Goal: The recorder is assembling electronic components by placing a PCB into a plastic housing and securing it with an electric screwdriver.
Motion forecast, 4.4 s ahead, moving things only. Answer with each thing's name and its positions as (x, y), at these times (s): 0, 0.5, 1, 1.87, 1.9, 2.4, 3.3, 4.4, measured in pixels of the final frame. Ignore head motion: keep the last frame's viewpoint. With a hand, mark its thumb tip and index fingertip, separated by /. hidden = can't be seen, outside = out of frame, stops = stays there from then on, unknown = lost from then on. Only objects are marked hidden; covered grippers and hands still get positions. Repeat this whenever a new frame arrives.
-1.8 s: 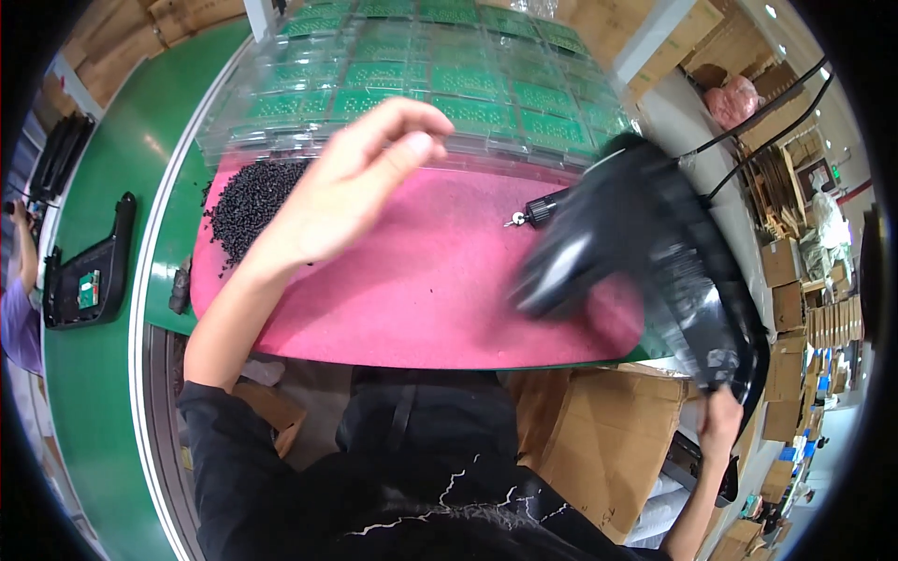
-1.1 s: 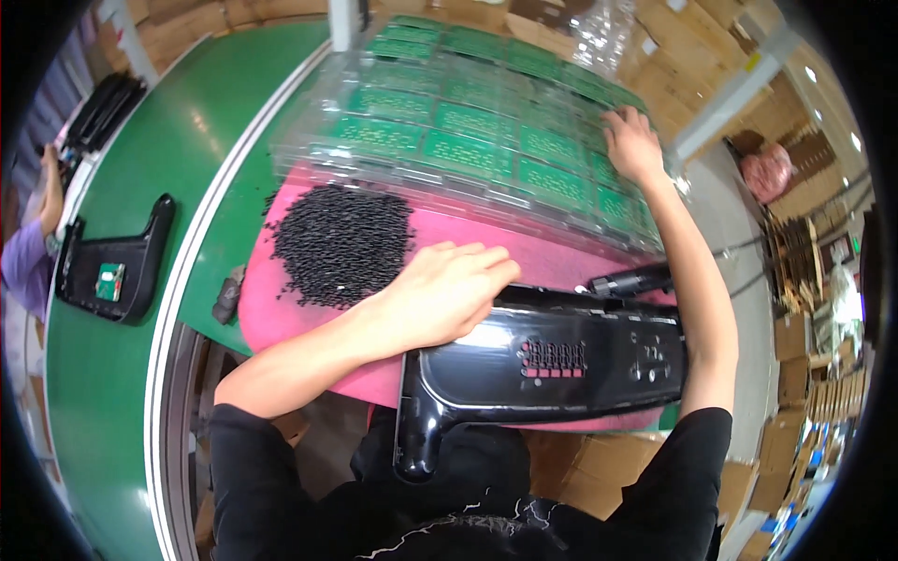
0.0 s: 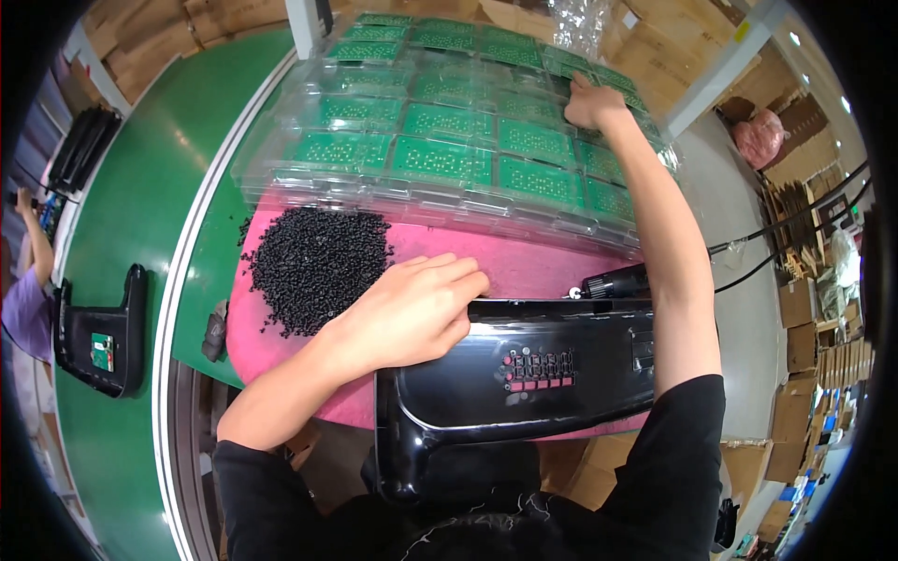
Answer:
black plastic housing: (533, 372) (498, 351) stops
green circuit board: hidden hidden (560, 331) (533, 401) (528, 397) (514, 357) (506, 352) (482, 351)
left hand: (458, 308)/(472, 292) (469, 286)/(476, 216) (522, 343)/(560, 304) (463, 417)/(505, 359) (460, 413)/(500, 358) (445, 382)/(472, 327) (440, 374)/(469, 320) (369, 237)/(375, 214)
right hand: (577, 105)/(574, 80) (628, 124)/(638, 67) (603, 331)/(656, 270) (589, 388)/(598, 374) (583, 397)/(594, 374) (556, 383)/(571, 340) (551, 378)/(564, 338) (692, 265)/(704, 242)

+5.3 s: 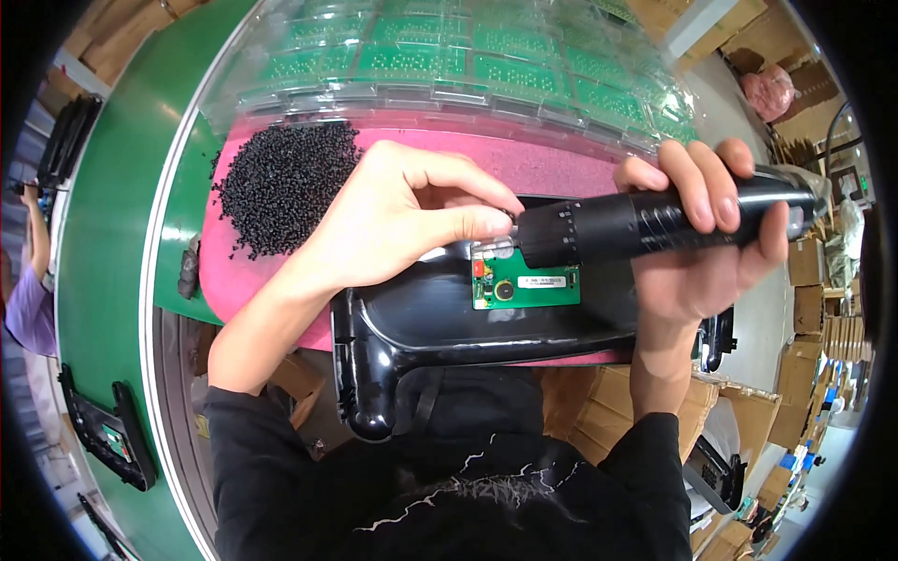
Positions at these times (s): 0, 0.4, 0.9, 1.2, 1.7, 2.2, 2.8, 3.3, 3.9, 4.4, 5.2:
black electric screwdriver: (662, 220) (664, 251) (660, 263) (710, 252) (710, 234) (694, 204) (699, 206) (670, 235) (665, 239) (660, 240) (648, 210)
left hand: (497, 225)/(508, 209) (472, 224)/(473, 215) (480, 250)/(480, 229) (482, 253)/(484, 239) (499, 245)/(463, 238) (485, 297)/(475, 274) (481, 277)/(471, 265) (485, 252)/(497, 244) (495, 242)/(494, 227) (496, 249)/(488, 224) (485, 168)/(461, 169)
right hand: (789, 214)/(751, 169) (793, 300)/(777, 242) (779, 349)/(768, 265) (806, 310)/(775, 231) (771, 243)/(714, 179) (705, 182)/(658, 147) (753, 188)/(701, 146) (834, 263)/(771, 155) (825, 283)/(784, 210) (814, 297)/(769, 200) (727, 177)/(636, 121)

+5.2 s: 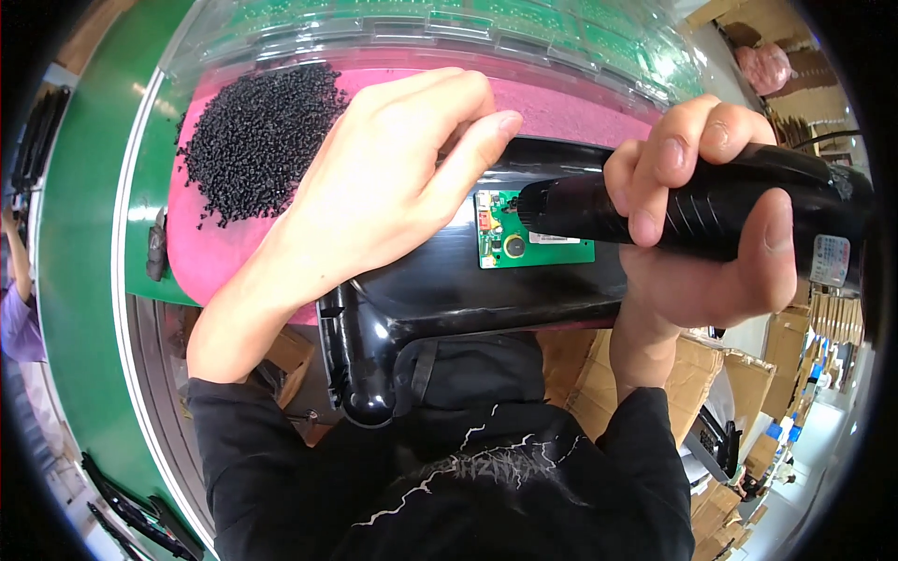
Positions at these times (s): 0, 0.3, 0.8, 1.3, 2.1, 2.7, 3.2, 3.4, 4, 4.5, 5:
black electric screwdriver: (695, 208) (684, 189) (721, 197) (746, 203) (734, 197) (729, 172) (743, 197) (708, 187) (661, 134) (721, 230) (722, 270)
left hand: (504, 129)/(474, 127) (492, 147)/(490, 131) (499, 165)/(491, 148) (492, 167)/(490, 156) (503, 165)/(480, 155) (497, 176)/(491, 160) (501, 185)/(493, 166) (498, 183)/(487, 163) (500, 162)/(493, 140) (517, 208)/(512, 185) (514, 171)/(492, 165)
right hand: (798, 220)/(711, 118) (767, 175)/(669, 96) (782, 179)/(704, 113) (789, 182)/(753, 147) (798, 201)/(745, 140) (761, 132)/(713, 101) (765, 155)/(750, 132) (719, 146)/(705, 108) (622, 232)/(603, 97) (865, 302)/(861, 228) (748, 292)/(744, 207)

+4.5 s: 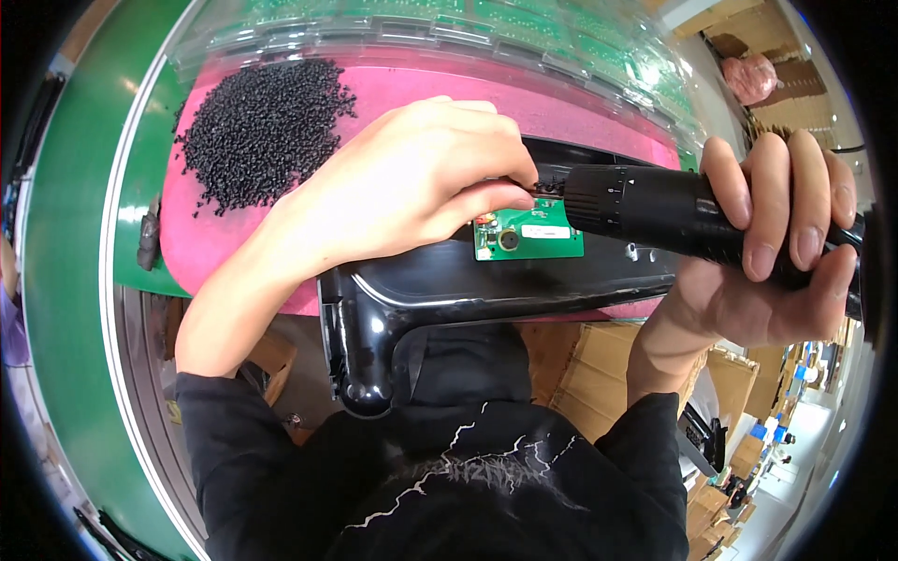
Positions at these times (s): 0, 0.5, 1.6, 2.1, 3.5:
black electric screwdriver: (702, 217) (688, 241) (699, 254) (702, 261) (713, 243)
left hand: (511, 202)/(507, 180) (509, 167)/(487, 162) (504, 216)/(506, 192) (517, 213)/(531, 184) (498, 202)/(546, 154)
right hand: (842, 274)/(834, 211) (727, 263)/(721, 194) (820, 327)/(814, 237) (832, 329)/(833, 202) (804, 267)/(761, 171)

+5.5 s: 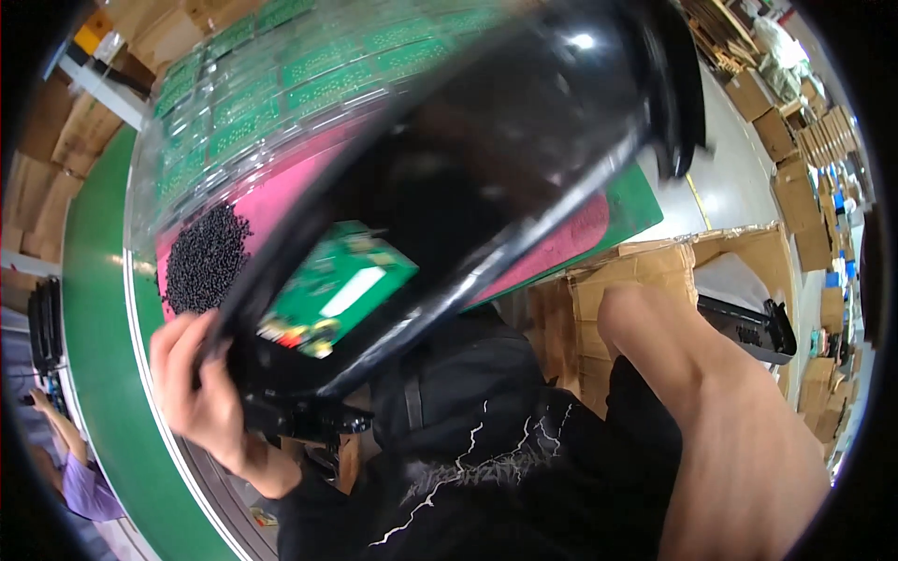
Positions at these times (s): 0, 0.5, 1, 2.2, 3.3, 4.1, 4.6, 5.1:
black plastic housing: (442, 210) (96, 384) (99, 389) hidden (136, 460) stops
green circuit board: (337, 290) (100, 394) hidden hidden (142, 463) stops
black plastic housing: (747, 328) (747, 328) (747, 328) (807, 329) (428, 231) (431, 245) (401, 239) (401, 239)
green circuit board: hidden hidden hidden hidden hidden outside (212, 164) (319, 196)
left hand: (215, 337)/(200, 314) (122, 459)/(117, 441) (123, 433)/(107, 419) (136, 296)/(149, 293) (315, 212)/(311, 191) (304, 213)/(295, 207) (252, 193)/(274, 164) (297, 237)/(279, 165)

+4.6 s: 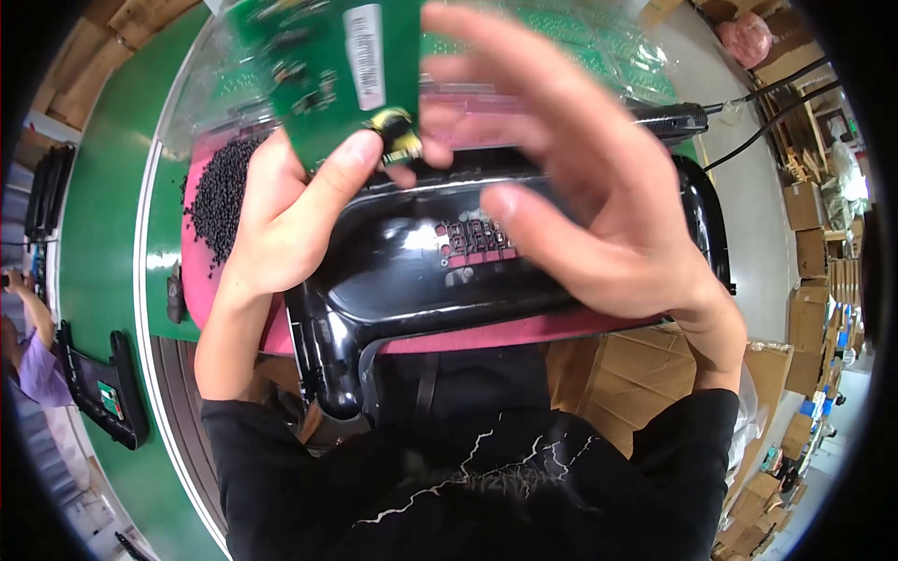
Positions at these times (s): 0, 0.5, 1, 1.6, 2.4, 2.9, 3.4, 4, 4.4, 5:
black electric screwdriver: (659, 123) (659, 123) (659, 123) (659, 123) (659, 123) (616, 109) (583, 74) (522, 187) (530, 199) (481, 216)
green circuit board: (337, 77) (477, 184) (482, 275) (455, 234) (431, 226) stops
left hand: (379, 139)/(412, 112) (411, 213)/(418, 116) (405, 313)/(429, 240) (394, 276)/(406, 205) (398, 264)/(397, 197) (305, 155)/(307, 135) (308, 128)/(301, 125) (383, 185)/(391, 175) (376, 190)/(382, 193) (385, 193)/(386, 202)
right hand: (497, 176)/(468, 9) (578, 159)/(568, 133) (541, 317)/(538, 227) (516, 267)/(515, 195) (535, 262)/(531, 181) (661, 92)/(683, 77) (575, 40)/(564, 23) (666, 198)/(634, 123) (661, 257)/(669, 176) (599, 299)/(619, 205)

